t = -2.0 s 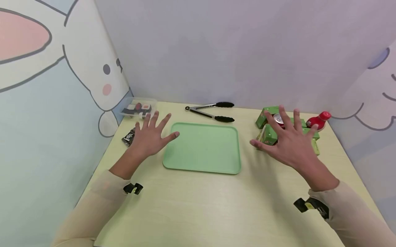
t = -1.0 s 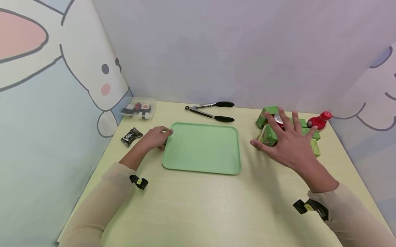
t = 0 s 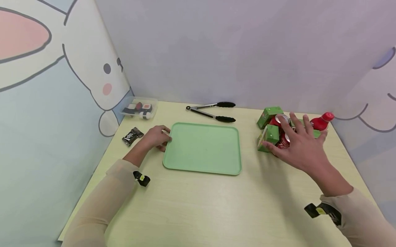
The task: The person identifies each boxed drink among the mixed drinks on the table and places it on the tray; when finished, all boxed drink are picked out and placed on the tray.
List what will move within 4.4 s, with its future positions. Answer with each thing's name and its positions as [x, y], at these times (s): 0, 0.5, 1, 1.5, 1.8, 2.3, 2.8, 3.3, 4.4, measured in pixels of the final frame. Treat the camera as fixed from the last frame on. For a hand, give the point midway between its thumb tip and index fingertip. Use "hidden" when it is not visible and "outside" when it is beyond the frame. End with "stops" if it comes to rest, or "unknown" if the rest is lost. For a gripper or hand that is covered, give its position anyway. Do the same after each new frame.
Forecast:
light green and yellow drink carton: [303, 153] [303, 153] [303, 153] [303, 153] [303, 153] [303, 153] [303, 153] [306, 152] [313, 151]
right hand: [275, 130] [283, 131] [292, 131] [298, 134] [299, 135] [306, 141] [314, 146] [315, 149] [326, 146]

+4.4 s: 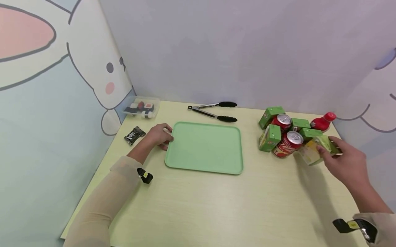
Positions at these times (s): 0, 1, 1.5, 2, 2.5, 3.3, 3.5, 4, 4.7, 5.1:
light green and yellow drink carton: [316, 150] [324, 138] [313, 130] [271, 127] [235, 126] [201, 125] [197, 124] [190, 122] stops
right hand: [328, 146] [334, 130] [321, 120] [276, 120] [237, 119] [200, 118] [195, 118] [186, 116] stops

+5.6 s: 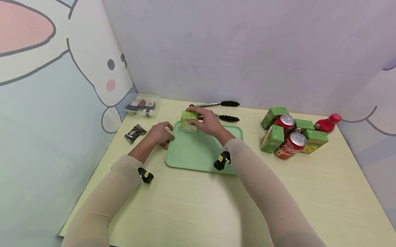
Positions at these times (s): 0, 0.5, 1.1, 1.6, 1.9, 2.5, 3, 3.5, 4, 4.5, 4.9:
right hand: [186, 116] [186, 116] [191, 114] [218, 110] [238, 110] [273, 114] [302, 121] [316, 131] [317, 138] stops

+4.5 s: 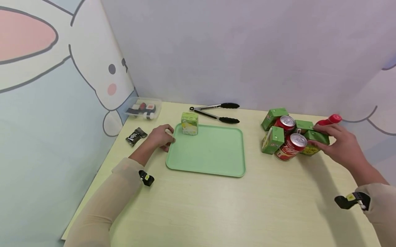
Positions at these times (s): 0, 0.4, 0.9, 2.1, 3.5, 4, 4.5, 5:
green drink carton with yellow flowers: [316, 143] [316, 144] [315, 146] [324, 134] [261, 117] [235, 124] [218, 126] [210, 126]
right hand: [319, 139] [317, 141] [317, 141] [326, 127] [260, 111] [231, 119] [212, 122] [205, 122]

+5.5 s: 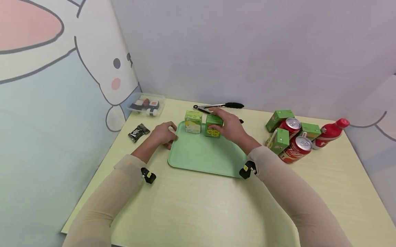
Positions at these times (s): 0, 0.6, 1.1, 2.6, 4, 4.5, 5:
green drink carton with yellow flowers: [278, 120] [278, 120] [278, 120] [278, 120] [274, 118] [273, 117] [272, 116]
right hand: [209, 119] [209, 119] [213, 118] [279, 111] [275, 111] [275, 112] [272, 109]

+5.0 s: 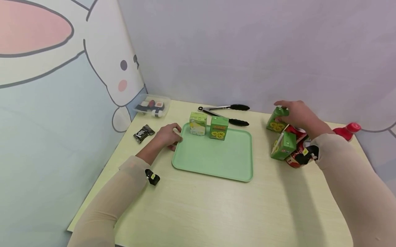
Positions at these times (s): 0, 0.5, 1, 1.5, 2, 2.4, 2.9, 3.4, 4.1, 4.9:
green drink carton with yellow flowers: [278, 119] [272, 115] [260, 122] [250, 132] [242, 137] [240, 135] stops
right hand: [278, 112] [273, 105] [259, 115] [248, 126] [240, 133] [238, 131] [237, 127] [237, 127] [255, 121] [304, 119]

